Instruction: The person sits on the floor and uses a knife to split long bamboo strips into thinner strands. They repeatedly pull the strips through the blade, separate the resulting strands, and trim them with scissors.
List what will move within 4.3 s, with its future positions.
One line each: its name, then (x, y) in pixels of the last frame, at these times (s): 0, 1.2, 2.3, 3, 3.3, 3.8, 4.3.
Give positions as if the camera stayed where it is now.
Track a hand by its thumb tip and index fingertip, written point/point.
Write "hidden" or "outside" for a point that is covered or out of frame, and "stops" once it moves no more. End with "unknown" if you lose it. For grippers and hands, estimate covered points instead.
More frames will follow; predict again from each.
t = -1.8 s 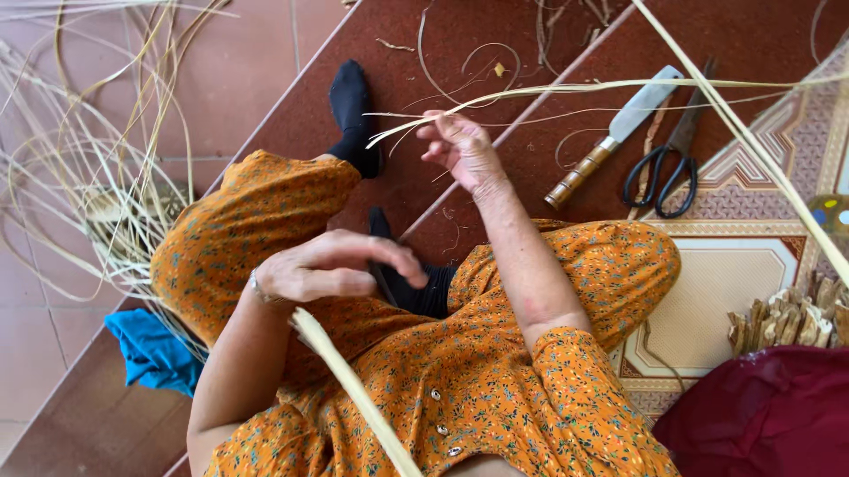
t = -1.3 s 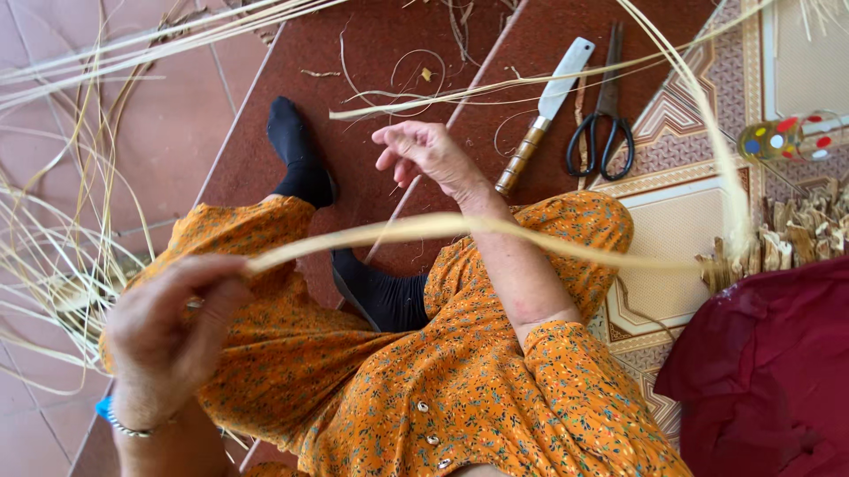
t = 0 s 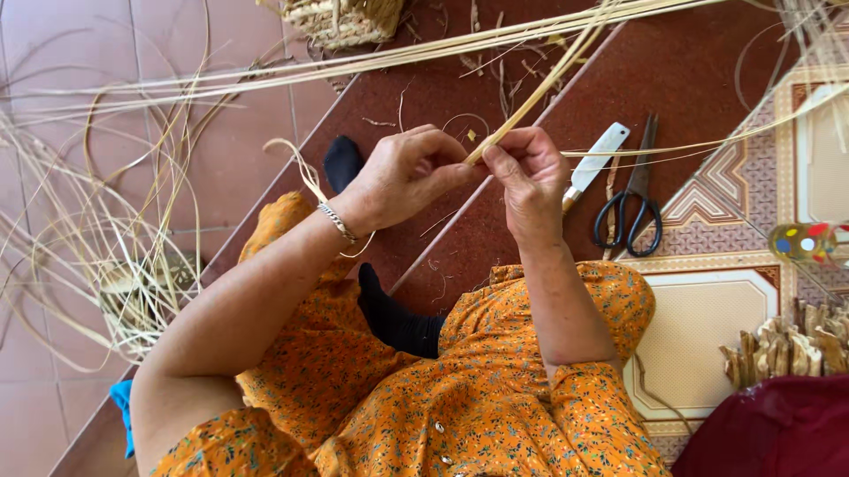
wooden-handled knife: (584, 178) (584, 178) (571, 216) (507, 201) (491, 212) (533, 139) (550, 117)
long split bamboo strip: (491, 143) (458, 167) (364, 126) (387, 137) (390, 152) (370, 136) (346, 111)
left hand: (468, 174)/(463, 159) (435, 122)/(436, 129) (364, 134)/(353, 126) (380, 142)/(372, 134) (374, 147)/(369, 149) (325, 152)/(324, 144) (271, 134)/(267, 128)
right hand: (491, 148)/(498, 142) (503, 155)/(503, 151) (574, 201)/(566, 193) (515, 235)/(510, 206) (498, 215)/(479, 196) (539, 143)/(530, 141) (559, 115)/(545, 112)

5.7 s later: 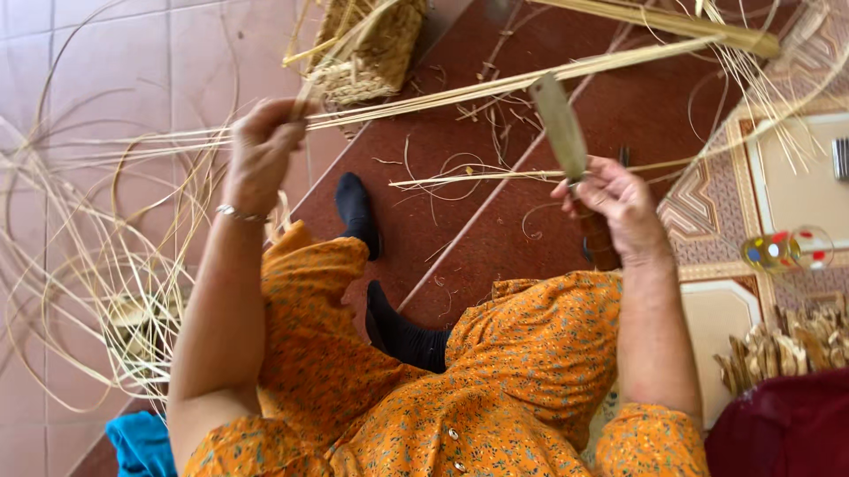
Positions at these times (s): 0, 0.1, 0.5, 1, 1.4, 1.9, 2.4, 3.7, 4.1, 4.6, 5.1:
wooden-handled knife: (576, 175) (539, 185) (488, 199) (465, 173) (498, 153) (463, 186) (516, 157) (267, 97) (292, 216) (424, 245) (456, 199)
long split bamboo strip: (325, 69) (347, 86) (402, 108) (438, 155) (430, 163) (448, 162) (456, 154) (270, 129) (306, 193) (389, 280) (371, 280)
left hand: (302, 122)/(311, 108) (341, 117)/(344, 100) (401, 122)/(400, 113) (433, 183)/(422, 130) (401, 187)/(402, 180) (424, 186)/(425, 176) (410, 188)/(405, 191) (276, 156)/(196, 123) (272, 252)/(265, 250) (347, 340)/(343, 340) (272, 397)/(270, 388)
right hand: (579, 180)/(572, 159) (548, 189)/(540, 153) (515, 188)/(479, 150) (487, 147)/(452, 153) (518, 133)/(468, 122) (478, 170)/(436, 163) (538, 147)/(488, 128) (337, 119)/(307, 32) (343, 224)/(340, 166) (438, 260)/(451, 236) (461, 209)/(472, 190)

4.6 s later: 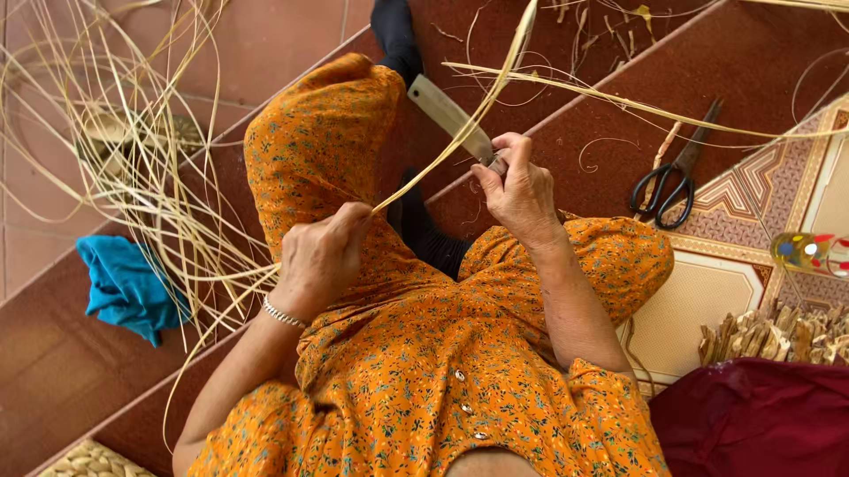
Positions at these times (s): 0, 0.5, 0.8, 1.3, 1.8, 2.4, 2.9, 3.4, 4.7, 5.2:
wooden-handled knife: (478, 143) (522, 103) (538, 93) (498, 110) (514, 120) (650, 105) (624, 142) (611, 139) stops
long split bamboo strip: (424, 172) (401, 168) (380, 161) (431, 202) (465, 143) (474, 167) (363, 134) (411, 147) hidden hidden
left hand: (369, 221)/(364, 219) (273, 258)/(272, 249) (182, 273)/(187, 269) (358, 208)/(339, 147) (434, 188)/(432, 179) (361, 226)/(370, 226) (365, 172)/(370, 159) (416, 178)/(415, 165) unknown
right hand: (477, 167)/(500, 145) (513, 120)/(535, 102) (529, 105)/(555, 87) (492, 131)/(508, 121) (505, 145)/(520, 131) (633, 108)/(645, 108) (609, 139)/(636, 124) (506, 134)/(510, 132) (573, 213)/(574, 222) (737, 216)/(754, 208)

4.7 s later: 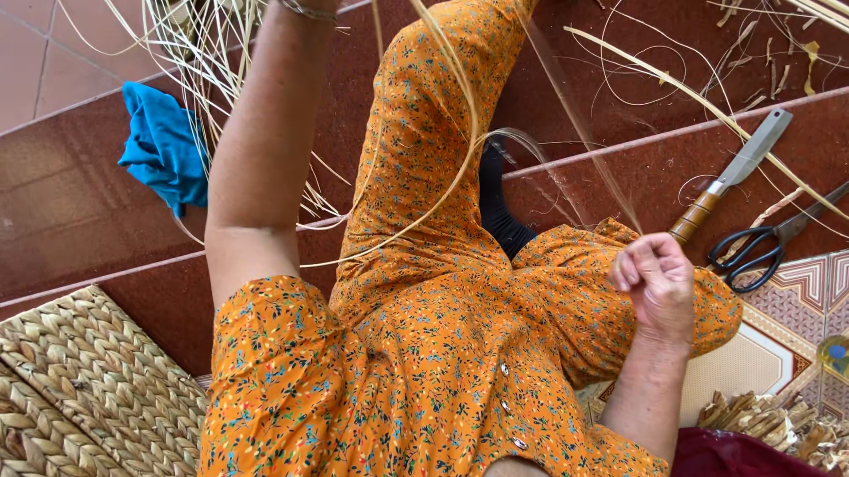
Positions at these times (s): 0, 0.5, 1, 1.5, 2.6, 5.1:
long split bamboo strip: hidden hidden hidden (419, 119) (475, 68) hidden
right hand: (644, 243)/(641, 252) (803, 304)/(824, 303) (461, 251)/(463, 208) (459, 145)/(497, 76) (498, 114)/(490, 124) outside

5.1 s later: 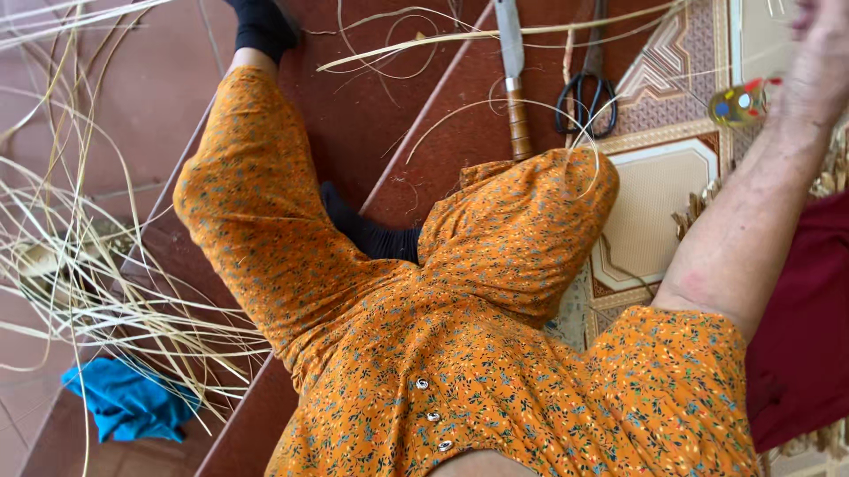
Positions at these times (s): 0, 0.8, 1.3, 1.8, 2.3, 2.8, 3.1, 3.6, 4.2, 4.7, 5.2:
long split bamboo strip: hidden (206, 162) (165, 157) (312, 176) (346, 113) (398, 119) (370, 130) (383, 125) (361, 54) (460, 69) (458, 67)
left hand: (118, 158)/(101, 137) (177, 226)/(168, 212) (153, 241)/(149, 236) (220, 299)/(222, 266) (70, 194)/(65, 182) (381, 132)/(373, 118) (354, 135)/(351, 130) (351, 140)/(340, 135) (252, 72)/(248, 77) (289, 152)/(276, 116) (493, 132)/(502, 82)
right hand: outside outside outside (373, 6)/(332, 2) (471, 36)/(457, 35) (421, 110)/(413, 93) (408, 122)/(407, 114) (481, 83)/(472, 86) (800, 61)/(777, 53) (793, 61)/(732, 56) (567, 122)/(535, 144)

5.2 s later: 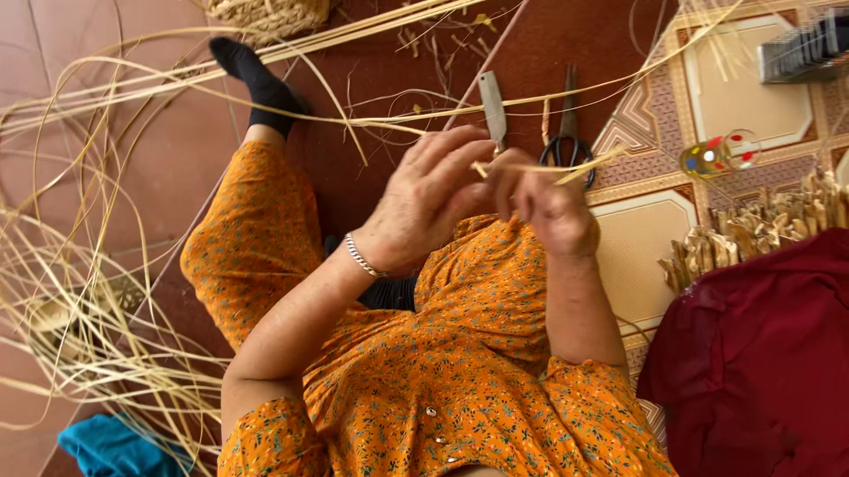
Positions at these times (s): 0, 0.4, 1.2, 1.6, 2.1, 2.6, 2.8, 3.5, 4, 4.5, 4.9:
long split bamboo strip: (444, 136) (459, 148) (460, 200) (469, 194) (441, 197) (449, 204) (451, 209) (458, 215) (445, 222) (422, 182) (400, 184)
left hand: (476, 192)/(481, 150) (494, 187)/(492, 177) (455, 181)/(462, 114) (469, 202)/(477, 188) (443, 169)/(452, 165) (450, 179)/(456, 178) (449, 185)/(456, 184) (453, 197)/(458, 197) (438, 203)/(444, 203) (412, 164)/(418, 159) (393, 123)/(400, 128)
right hand: (543, 181)/(517, 200) (494, 210)/(480, 202) (660, 150)/(621, 167) (722, 138)/(696, 150) (739, 150)/(692, 156) (522, 183)/(549, 119) (514, 174)/(543, 117) (523, 156)/(575, 102) (476, 165)/(471, 163) (457, 203)/(456, 201) (457, 199)/(452, 195)

